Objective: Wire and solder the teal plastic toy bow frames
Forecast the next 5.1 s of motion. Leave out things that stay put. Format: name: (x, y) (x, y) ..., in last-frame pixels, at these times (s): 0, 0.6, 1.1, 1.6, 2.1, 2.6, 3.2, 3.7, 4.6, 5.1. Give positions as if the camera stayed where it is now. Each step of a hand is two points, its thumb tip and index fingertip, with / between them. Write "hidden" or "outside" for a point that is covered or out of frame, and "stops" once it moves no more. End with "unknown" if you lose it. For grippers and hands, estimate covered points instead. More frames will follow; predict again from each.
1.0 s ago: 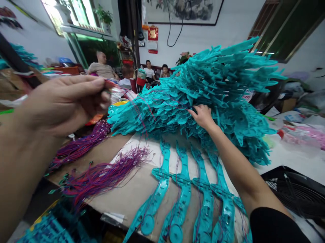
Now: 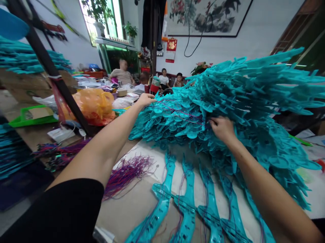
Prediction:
loose bundle of red and blue wires: (124, 173) (124, 173) (124, 173) (124, 173) (124, 173) (124, 173) (124, 173) (111, 171) (118, 157) (125, 154)
red and blue wire harness: hidden hidden (103, 153) (125, 142) (133, 122) (184, 105) hidden hidden hidden hidden
left hand: (156, 100)/(156, 98) (67, 180)/(76, 173) (92, 151)/(98, 151) (113, 133)/(115, 135) (110, 128)/(112, 131) (161, 96)/(163, 96) (78, 146)/(82, 140) (79, 192)/(74, 189) (72, 179)/(70, 180) (86, 171)/(89, 170)
right hand: (210, 119)/(208, 119) (126, 172)/(126, 173) (115, 162)/(116, 154) (128, 147)/(130, 149) (142, 132)/(146, 133) (206, 116)/(204, 116) (156, 152)/(156, 152) (119, 181)/(118, 172) (139, 154)/(138, 151) (133, 160)/(134, 160)

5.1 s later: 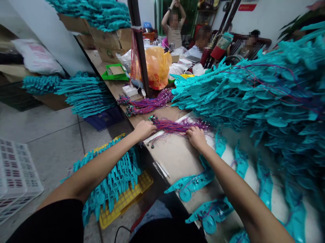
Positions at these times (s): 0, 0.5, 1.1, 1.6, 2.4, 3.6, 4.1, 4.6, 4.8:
red and blue wire harness: hidden hidden (163, 102) (171, 101) (198, 84) hidden hidden hidden hidden
left hand: (154, 129)/(154, 129) (147, 133)/(148, 133) (146, 94)/(148, 97) (156, 87)/(158, 93) (176, 52)/(184, 55) (198, 74)/(199, 72) (148, 135)/(145, 135) (150, 136)/(152, 135) (160, 136)/(162, 136)
right hand: (187, 134)/(186, 135) (169, 125)/(166, 123) (180, 110)/(179, 112) (182, 109)/(182, 115) (207, 110)/(208, 112) unknown

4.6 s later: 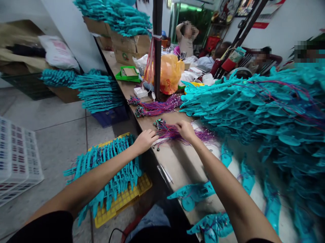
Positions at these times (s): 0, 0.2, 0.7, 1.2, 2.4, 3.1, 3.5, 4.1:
red and blue wire harness: hidden (179, 122) (189, 125) (187, 124) (213, 99) (200, 115) (197, 107) (210, 91)
left hand: (157, 139)/(158, 139) (167, 141)/(169, 140) (181, 121)/(181, 124) (186, 125)/(186, 117) (208, 80)/(210, 82) (196, 97)/(193, 99) (192, 83)/(190, 85) (191, 74)/(189, 75)
right hand: (176, 124)/(175, 128) (185, 117)/(182, 121) (197, 123)/(193, 125) (192, 125)/(188, 126) (211, 113)/(209, 115) (214, 119)/(211, 121) (209, 112)/(207, 115) (223, 111)/(220, 115)

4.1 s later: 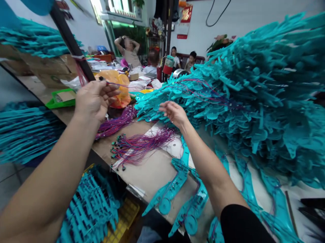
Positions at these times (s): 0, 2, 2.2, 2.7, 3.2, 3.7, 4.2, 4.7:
red and blue wire harness: hidden hidden hidden hidden hidden hidden (145, 156) (133, 139)
left hand: (110, 83)/(109, 84) (138, 104)/(138, 105) (125, 151)/(126, 149) (127, 144)/(128, 145) (126, 138)/(124, 145) (129, 156)/(130, 151) (124, 154)/(126, 146) (113, 129)/(115, 132)
right hand: (161, 106)/(161, 109) (228, 115)/(221, 105) (170, 148)/(170, 151) (150, 144)/(151, 149) (157, 133)/(157, 135) (159, 137)/(159, 139) (159, 148)/(159, 150) (153, 144)/(155, 147)

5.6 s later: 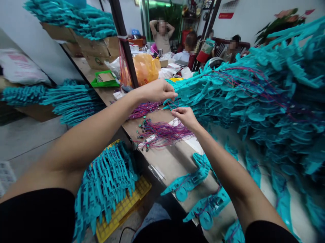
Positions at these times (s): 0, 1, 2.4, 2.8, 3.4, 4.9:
red and blue wire harness: (170, 106) (178, 111) (252, 99) (259, 91) hidden hidden
left hand: (175, 95)/(169, 101) (178, 96)/(172, 104) (220, 82)/(218, 85) (230, 78)/(237, 73) (151, 139)/(152, 139) (175, 108)/(171, 114)
right hand: (171, 111)/(171, 111) (186, 111)/(185, 118) (297, 126)/(282, 123) (297, 106)/(290, 106) (192, 139)/(185, 137) (184, 118)/(186, 124)

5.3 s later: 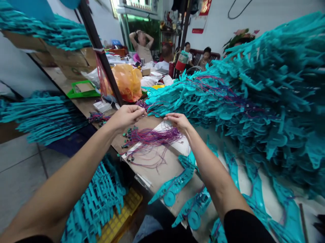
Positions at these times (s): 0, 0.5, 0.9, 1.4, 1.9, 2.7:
red and blue wire harness: (155, 116) (156, 111) (155, 105) (150, 90) (184, 107) (222, 91)
left hand: (148, 109)/(146, 114) (147, 104)/(145, 110) (142, 86)/(141, 94) (129, 67)/(131, 76) (151, 83)/(155, 83) unknown
right hand: (164, 120)/(164, 121) (166, 114)/(165, 114) (163, 110)/(163, 111) (166, 103)/(167, 106) (214, 132)/(209, 132) (265, 111)/(261, 104)

